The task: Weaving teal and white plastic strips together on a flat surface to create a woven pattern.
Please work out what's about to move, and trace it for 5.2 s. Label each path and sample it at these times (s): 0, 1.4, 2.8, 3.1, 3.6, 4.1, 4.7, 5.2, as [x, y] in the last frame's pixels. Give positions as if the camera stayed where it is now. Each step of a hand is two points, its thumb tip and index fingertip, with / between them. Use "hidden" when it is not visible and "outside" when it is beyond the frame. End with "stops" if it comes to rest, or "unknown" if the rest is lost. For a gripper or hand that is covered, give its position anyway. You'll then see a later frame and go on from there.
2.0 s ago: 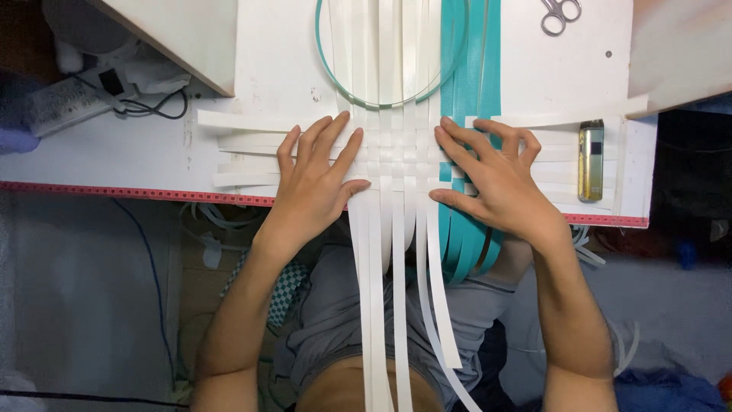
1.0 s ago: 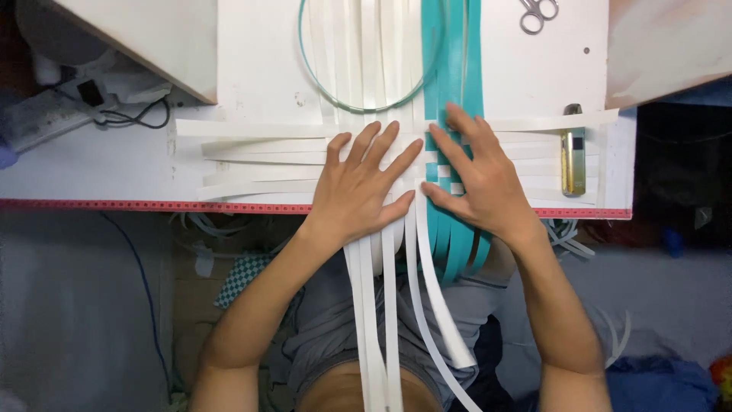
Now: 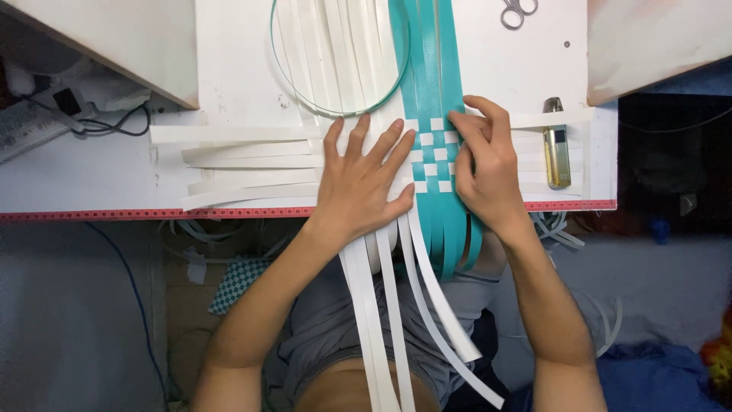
teal plastic strip: [411, 114] [411, 114] [411, 114] [411, 114] [411, 114] [411, 114] [455, 254] [425, 157]
left hand: [414, 188]/[415, 132] [421, 182]/[424, 127] [428, 181]/[425, 130] [427, 179]/[425, 131] [421, 180]/[426, 137] [426, 187]/[430, 141] [413, 175]/[431, 142] [403, 173]/[420, 139]
right hand: [473, 140]/[450, 111] [439, 146]/[431, 121] [451, 192]/[455, 154] [456, 180]/[458, 150] [458, 174]/[458, 150] [438, 226]/[429, 215] [438, 232]/[426, 220] [424, 153]/[424, 159]

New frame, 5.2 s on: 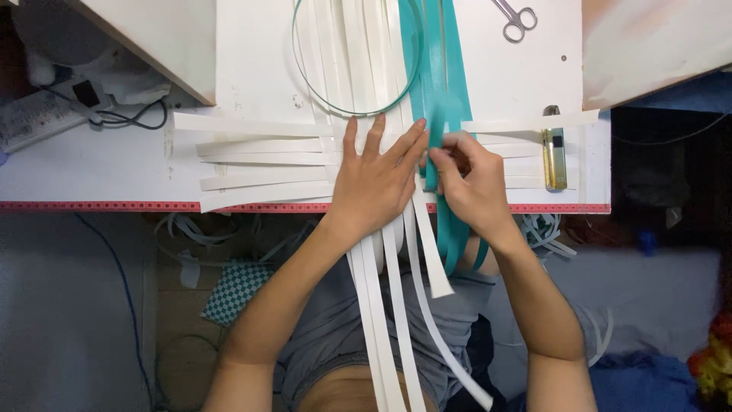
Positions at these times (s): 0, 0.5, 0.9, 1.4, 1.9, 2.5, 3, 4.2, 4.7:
teal plastic strip: [435, 149] [430, 129] [436, 129] [501, 94] [427, 184] [425, 178] [421, 171] [418, 165] [416, 164]
left hand: [410, 168]/[426, 136] [424, 186]/[422, 138] [439, 190]/[427, 129] [437, 200]/[427, 130] [438, 222]/[426, 134] [442, 215]/[425, 131] [431, 199]/[424, 129] stops
right hand: [431, 148]/[431, 154] [423, 117]/[442, 88] [437, 93]/[452, 78] [471, 96]/[521, 40] [461, 198]/[444, 175] [442, 182]/[435, 171] [433, 186]/[428, 169] [438, 199]/[434, 171] [446, 185]/[432, 167]

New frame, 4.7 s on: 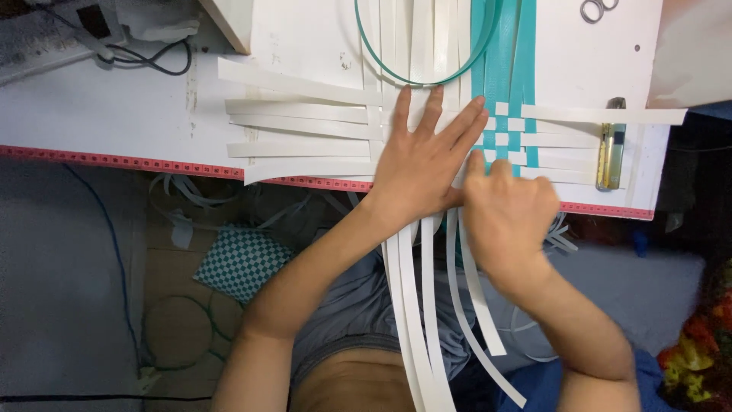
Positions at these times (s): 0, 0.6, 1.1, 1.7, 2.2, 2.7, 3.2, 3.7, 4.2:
teal plastic strip: [477, 156] [480, 157] [479, 156] [479, 153] [478, 153] [478, 156] [482, 148] [481, 122] [482, 116]
left hand: [476, 191]/[484, 114] [484, 192]/[486, 113] [487, 193]/[485, 112] [479, 188]/[486, 111] [468, 182]/[485, 111] [452, 153]/[485, 109] [461, 149]/[483, 92] [469, 148]/[473, 99] [466, 145]/[474, 97]
right hand: [497, 180]/[485, 158] [495, 177]/[486, 162] [503, 169]/[490, 159] [495, 179]/[485, 156] [470, 163]/[482, 143] [478, 189]/[479, 169] [481, 164]/[488, 149] [470, 152]/[488, 125] [480, 104]/[486, 98]

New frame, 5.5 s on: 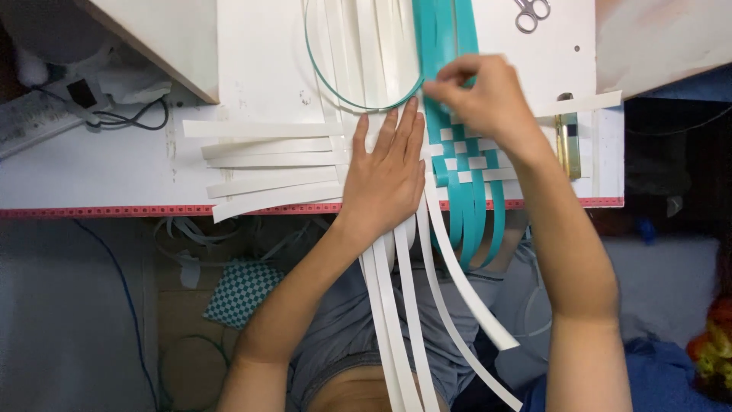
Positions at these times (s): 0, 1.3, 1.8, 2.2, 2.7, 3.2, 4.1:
teal plastic strip: [432, 105] [428, 91] [431, 83] [434, 71] [435, 57] [434, 62] [431, 83]
left hand: [423, 160]/[421, 113] [444, 169]/[419, 110] [444, 168]/[420, 111] [442, 167]/[423, 108] [446, 169]/[425, 112] [437, 163]/[424, 112] [438, 161]/[424, 112]
right hand: [424, 85]/[435, 79] [432, 85]/[437, 90] [432, 81]/[438, 86] [428, 87]/[424, 68] [423, 83]/[421, 69] [428, 91]/[422, 67] [426, 83]/[438, 89]

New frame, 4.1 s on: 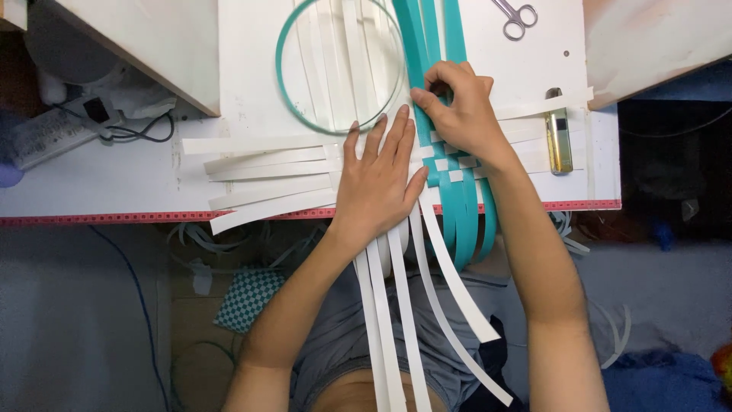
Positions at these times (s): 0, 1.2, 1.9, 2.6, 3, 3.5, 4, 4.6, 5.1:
teal plastic strip: [419, 92] [413, 76] [414, 73] [414, 69] stops
left hand: [427, 166]/[411, 119] [422, 171]/[412, 120] [433, 244]/[451, 205] [436, 248]/[451, 205] [437, 248]/[450, 206] [443, 249]/[448, 204] stops
right hand: [414, 92]/[426, 97] [419, 73]/[422, 85] [425, 72]/[426, 78] [429, 65]/[425, 73] [434, 65]/[429, 67] [434, 63]/[426, 66] stops

